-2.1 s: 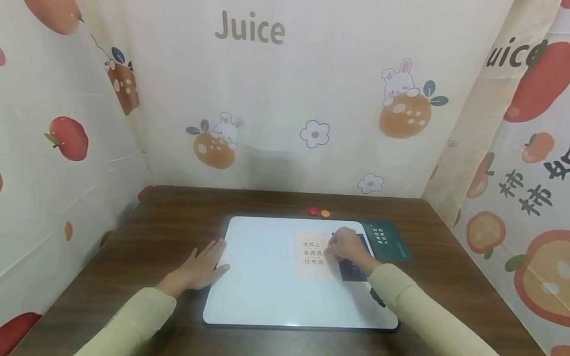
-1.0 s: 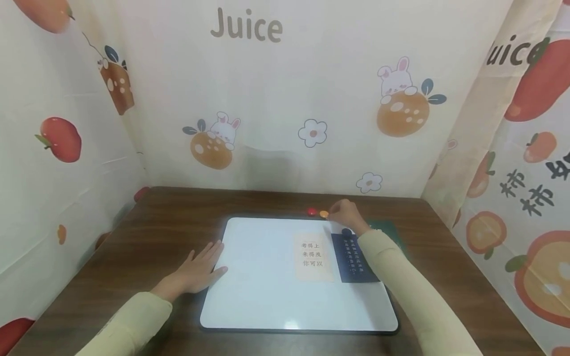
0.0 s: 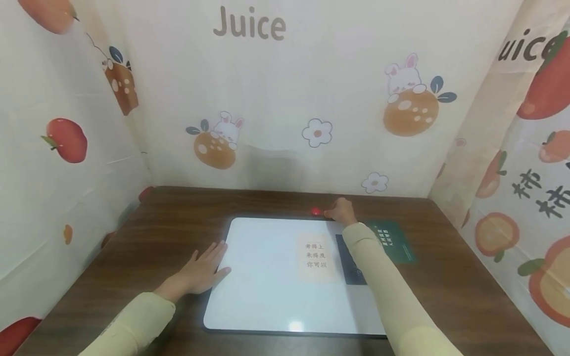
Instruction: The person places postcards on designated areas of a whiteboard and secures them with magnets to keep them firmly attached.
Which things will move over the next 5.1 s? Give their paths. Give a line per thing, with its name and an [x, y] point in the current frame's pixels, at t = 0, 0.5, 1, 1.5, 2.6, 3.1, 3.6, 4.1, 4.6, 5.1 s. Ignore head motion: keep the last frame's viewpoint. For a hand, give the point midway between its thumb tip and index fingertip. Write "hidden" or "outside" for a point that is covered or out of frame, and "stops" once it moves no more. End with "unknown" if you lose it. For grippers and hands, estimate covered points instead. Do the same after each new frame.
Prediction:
orange round magnet: [328, 213] [327, 213] [327, 213] [325, 215] [320, 228] [315, 233] stops
right hand: [329, 213] [329, 214] [329, 214] [327, 216] [322, 226] [318, 230] [316, 230] [312, 231] stops

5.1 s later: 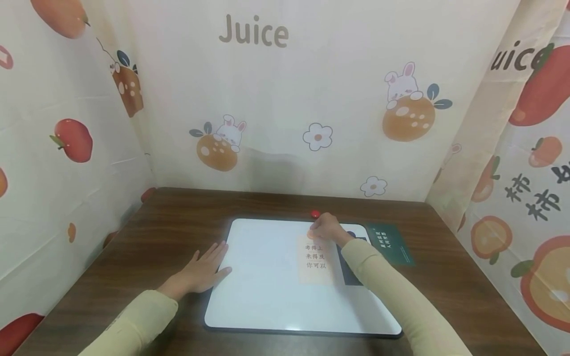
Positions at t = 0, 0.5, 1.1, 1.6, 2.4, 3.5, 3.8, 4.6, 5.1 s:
right hand: [310, 232] [311, 232] [328, 225] [353, 224] [383, 229] [406, 241] [402, 242] [409, 242] [410, 241]

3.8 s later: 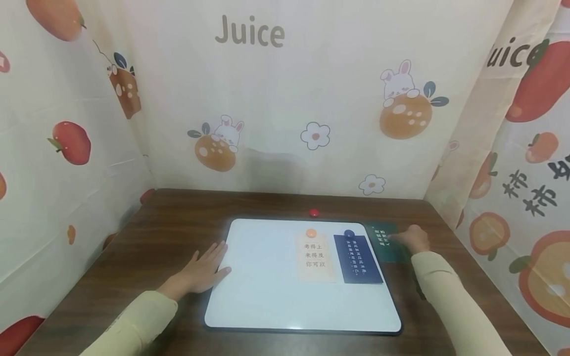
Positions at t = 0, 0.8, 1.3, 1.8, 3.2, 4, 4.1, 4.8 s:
green postcard: [388, 242] [388, 242] [388, 241] [390, 239] [380, 237] [361, 239] [359, 239] [342, 245]
right hand: [401, 240] [407, 240] [409, 239] [410, 236] [395, 232] [374, 234] [372, 235] [357, 240]

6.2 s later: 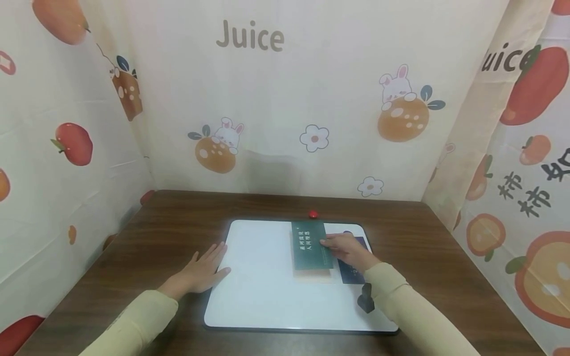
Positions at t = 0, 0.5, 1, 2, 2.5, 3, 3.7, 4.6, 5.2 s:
green postcard: [311, 244] [301, 245] [291, 246] [274, 248] [271, 250] [272, 251] [270, 254] stops
right hand: [323, 243] [315, 243] [304, 243] [288, 244] [285, 245] [284, 247] [284, 253] [286, 248] [285, 247]

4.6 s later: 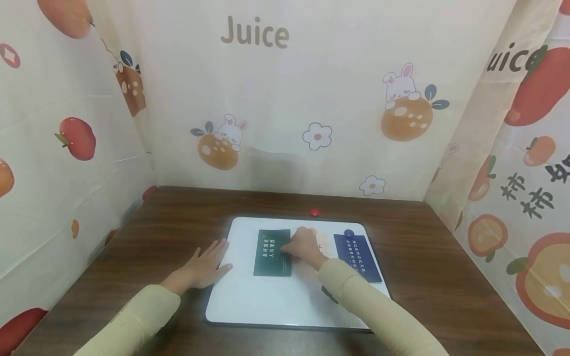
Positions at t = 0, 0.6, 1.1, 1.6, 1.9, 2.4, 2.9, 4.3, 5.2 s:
right hand: [287, 246] [287, 245] [290, 242] [305, 220] [312, 211] [323, 207] [319, 207] [313, 213] [306, 216]

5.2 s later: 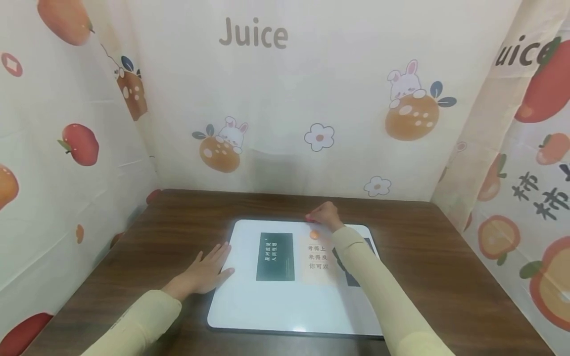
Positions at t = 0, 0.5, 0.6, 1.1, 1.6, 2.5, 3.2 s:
red round magnet: [308, 218] [299, 221] [296, 222] [286, 228] [280, 231] stops
right hand: [309, 218] [300, 222] [298, 223] [286, 228] [279, 231] [272, 231] [271, 232]

